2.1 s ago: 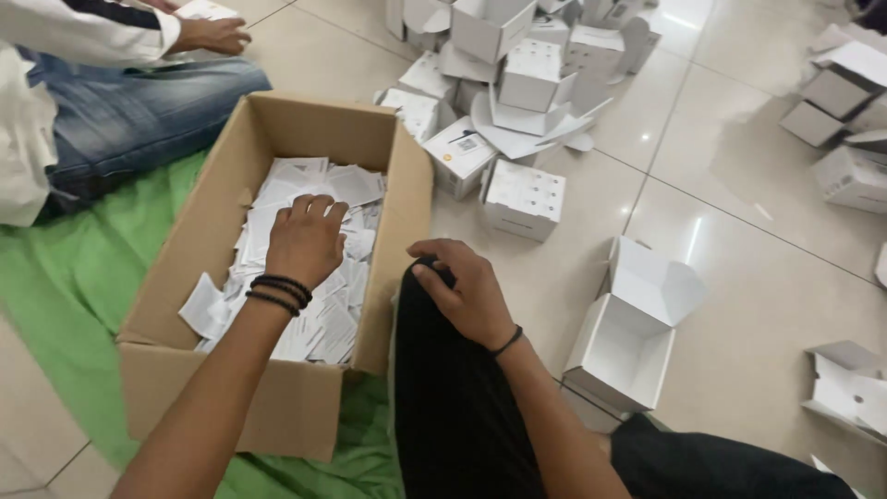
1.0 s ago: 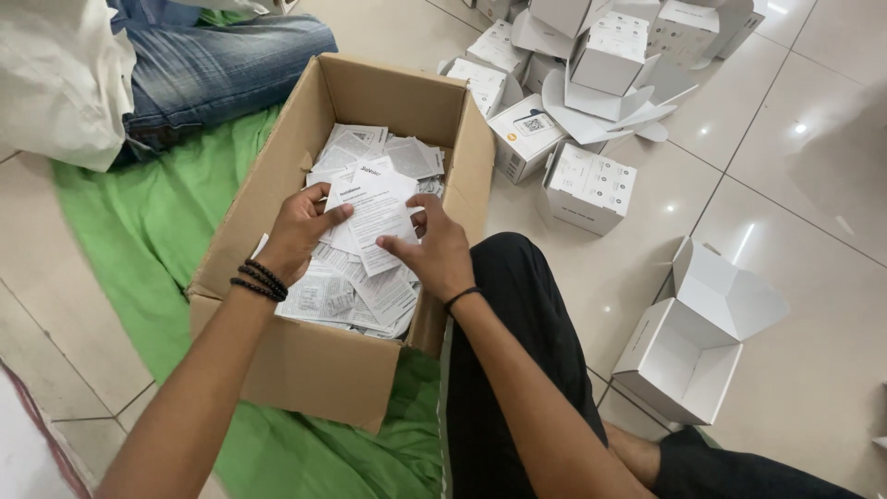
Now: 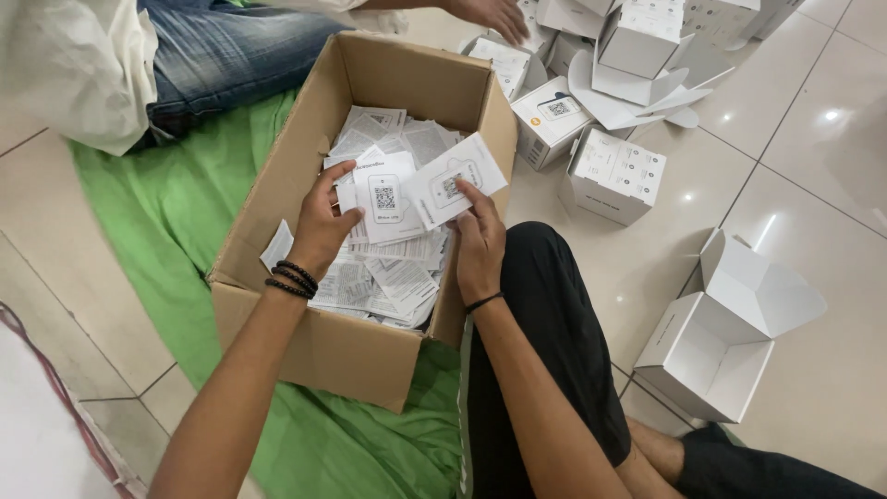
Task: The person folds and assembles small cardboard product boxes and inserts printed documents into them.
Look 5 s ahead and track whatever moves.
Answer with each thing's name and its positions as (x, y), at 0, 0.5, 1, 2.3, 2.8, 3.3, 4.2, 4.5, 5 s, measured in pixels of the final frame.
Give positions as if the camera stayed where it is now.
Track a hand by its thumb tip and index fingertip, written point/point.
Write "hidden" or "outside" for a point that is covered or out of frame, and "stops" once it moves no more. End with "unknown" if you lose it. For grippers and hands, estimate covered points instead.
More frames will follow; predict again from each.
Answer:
bunch of printed QR leaflets: (452, 180) (458, 180) (396, 201) (400, 218) (439, 198) (503, 213) (703, 294) (747, 347) (698, 362)
left hand: (359, 214)/(354, 165) (351, 198)/(340, 155) (361, 197)/(357, 181) (375, 209)/(370, 196) (337, 241)/(326, 222) (328, 269)/(329, 261) (339, 302)/(322, 297) (387, 281)/(377, 264) (589, 197)/(584, 191)
right hand: (460, 216)/(451, 188) (446, 212)/(463, 181) (417, 229)/(433, 232) (410, 229)/(428, 191) (436, 209)/(449, 202) (498, 227)/(506, 198) (706, 304)/(705, 283) (751, 354)/(752, 338) (738, 367)/(782, 356)

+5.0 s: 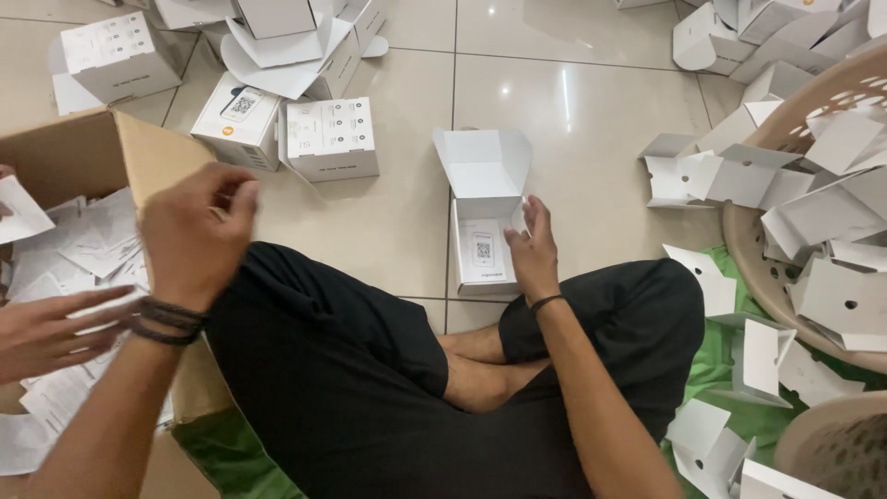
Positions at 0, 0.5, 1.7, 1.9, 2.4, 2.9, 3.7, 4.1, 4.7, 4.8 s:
folded cardboard insert with slot: hidden hidden outside outside (787, 342) (506, 244) (489, 250) stops
flat cardboard insert with round hole: (704, 281) (704, 281) (704, 281) (704, 281) (704, 281) (704, 281) (675, 272) (703, 218) (555, 176) (511, 176)
left hand: (253, 182)/(249, 177) (577, 262)/(573, 248) (752, 421)/(750, 409) (761, 413)/(763, 397) (746, 315)/(772, 254) (488, 220)/(493, 207) (626, 235)/(622, 225) (608, 219)/(604, 209) (525, 153)/(518, 145) (481, 157)/(477, 155)
right hand: (509, 231)/(533, 201) (648, 250)/(655, 229) outside outside (763, 291)/(781, 277) (611, 238)/(618, 220) (715, 284)/(719, 276) (745, 196)/(744, 192) (597, 163)/(605, 132) (565, 180)/(599, 138)

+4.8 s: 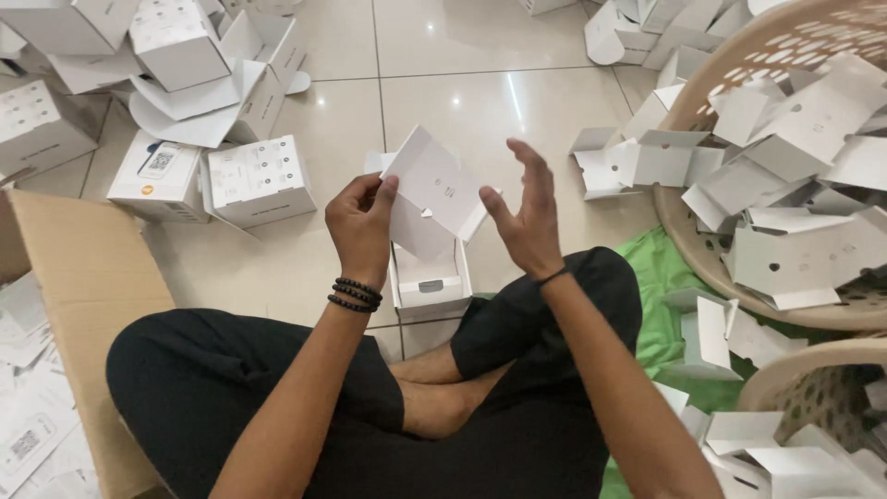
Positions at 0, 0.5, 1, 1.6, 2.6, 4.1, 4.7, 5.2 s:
white product box with hinged lid: (428, 266) (428, 266) (428, 266) (428, 266) (428, 266) (396, 224) (406, 213) (420, 231)
flat cardboard insert with round hole: (432, 194) (434, 244) (434, 247) (429, 251) (413, 273) hidden hidden (418, 228)
left hand: (398, 180)/(396, 177) (389, 236)/(384, 227) (410, 268)/(393, 212) (406, 263)/(385, 222) (418, 304)/(404, 261) (358, 195)/(354, 182) (367, 214)/(362, 208) (385, 215)/(371, 198)
right hand: (482, 191)/(507, 146) (466, 233)/(458, 203) (461, 222)/(455, 200) (435, 276)/(440, 216) (434, 303)/(433, 233) (435, 199)/(437, 175) (438, 219)/(446, 194) (460, 196)/(463, 167)

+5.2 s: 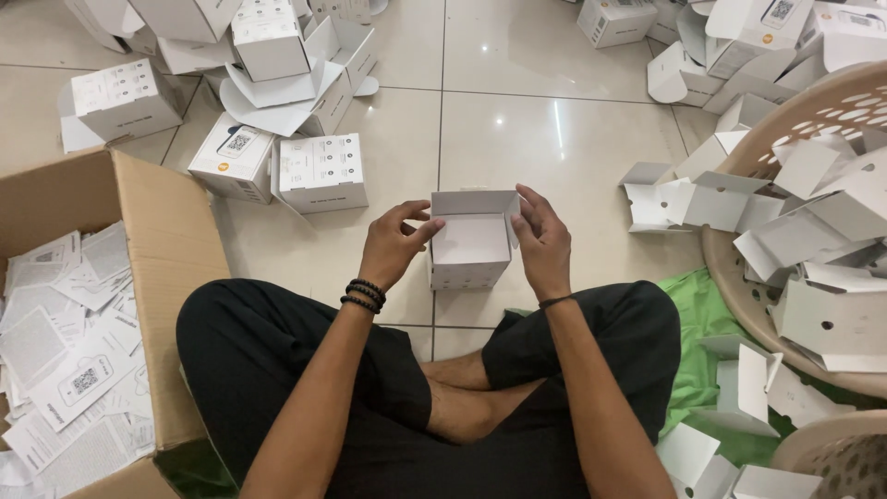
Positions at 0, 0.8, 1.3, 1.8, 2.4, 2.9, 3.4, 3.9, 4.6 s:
white product box with hinged lid: (471, 241) (470, 225) (470, 218) (466, 213) hidden hidden hidden hidden hidden
white product box with hinged lid: (682, 76) (682, 76) (682, 76) (682, 76) (682, 76) (682, 76) (682, 76) (671, 78) (519, 169)
left hand: (442, 222)/(428, 204) (443, 249)/(438, 209) (430, 252)/(421, 221) (427, 254)/(404, 204) (428, 255)/(407, 213) (535, 161)/(547, 167) (538, 151)/(536, 158) (545, 177)/(537, 169) (426, 173)/(410, 177)
right hand: (515, 213)/(521, 185) (483, 258)/(497, 219) (471, 266)/(470, 249) (456, 278)/(461, 267) (441, 193)/(445, 169) (512, 220)/(515, 202) (598, 123)/(605, 119) (659, 99)/(662, 93) (584, 189)/(580, 184)

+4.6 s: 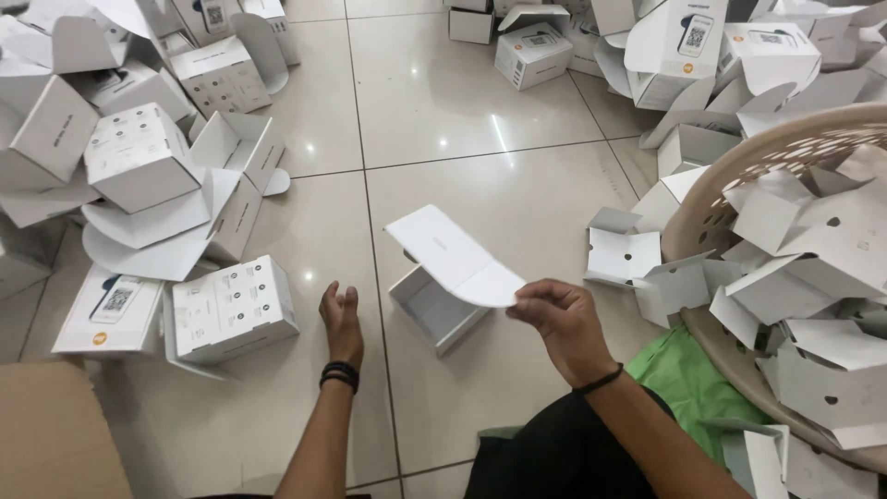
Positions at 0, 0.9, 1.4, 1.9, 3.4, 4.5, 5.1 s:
white product box with hinged lid: (446, 284) (420, 340) (416, 354) (412, 379) (403, 398) stops
bunch of printed QR leaflets: hidden hidden hidden hidden outside outside (373, 402)
left hand: (345, 287)/(333, 282) (418, 405)/(405, 368) unknown
right hand: (525, 301)/(520, 295) (446, 347)/(456, 298) (444, 357)/(446, 305) (423, 355)/(431, 304) outside outside (376, 411)/(377, 378)

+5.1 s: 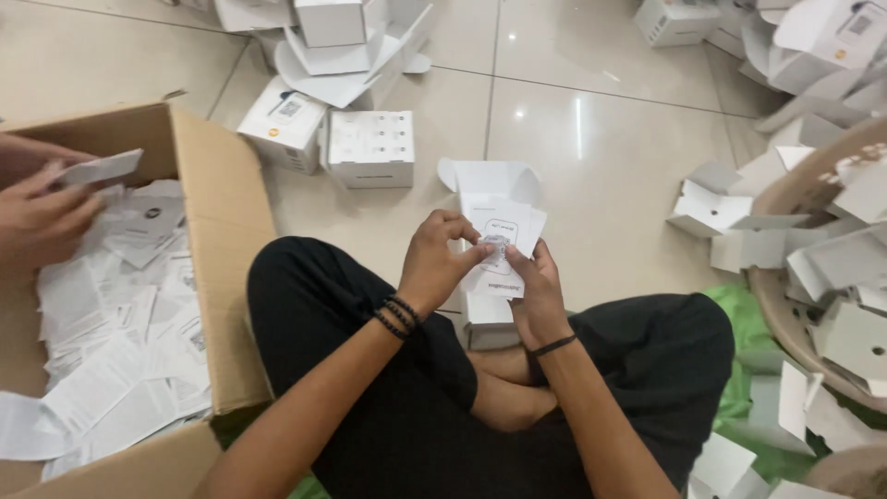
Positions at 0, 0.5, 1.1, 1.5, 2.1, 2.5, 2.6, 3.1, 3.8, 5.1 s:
bunch of printed QR leaflets: (502, 247) (485, 280) (510, 280) (510, 280) (510, 280) (510, 280) (510, 280) hidden hidden hidden
folded cardboard insert with slot: hidden hidden hidden hidden outside (867, 376) (758, 349) (532, 277) (576, 274) hidden
flat cardboard insert with round hole: (783, 405) (783, 405) (783, 405) (783, 405) (783, 405) (783, 405) (783, 405) (783, 405) (805, 364) (529, 261)
left hand: (485, 248)/(472, 241) (472, 262)/(463, 247) (786, 387)/(799, 360) outside outside (786, 359)/(857, 353) (694, 318)/(745, 308) (506, 256)/(506, 241) (777, 323)/(776, 304) (516, 277)/(489, 225)
right hand: (509, 249)/(507, 231) (490, 276)/(508, 241) (803, 411)/(814, 387) outside outside (788, 406)/(753, 360) (728, 357)/(686, 323) (637, 276)/(607, 272) (783, 376)/(802, 345) (555, 260)/(562, 231)

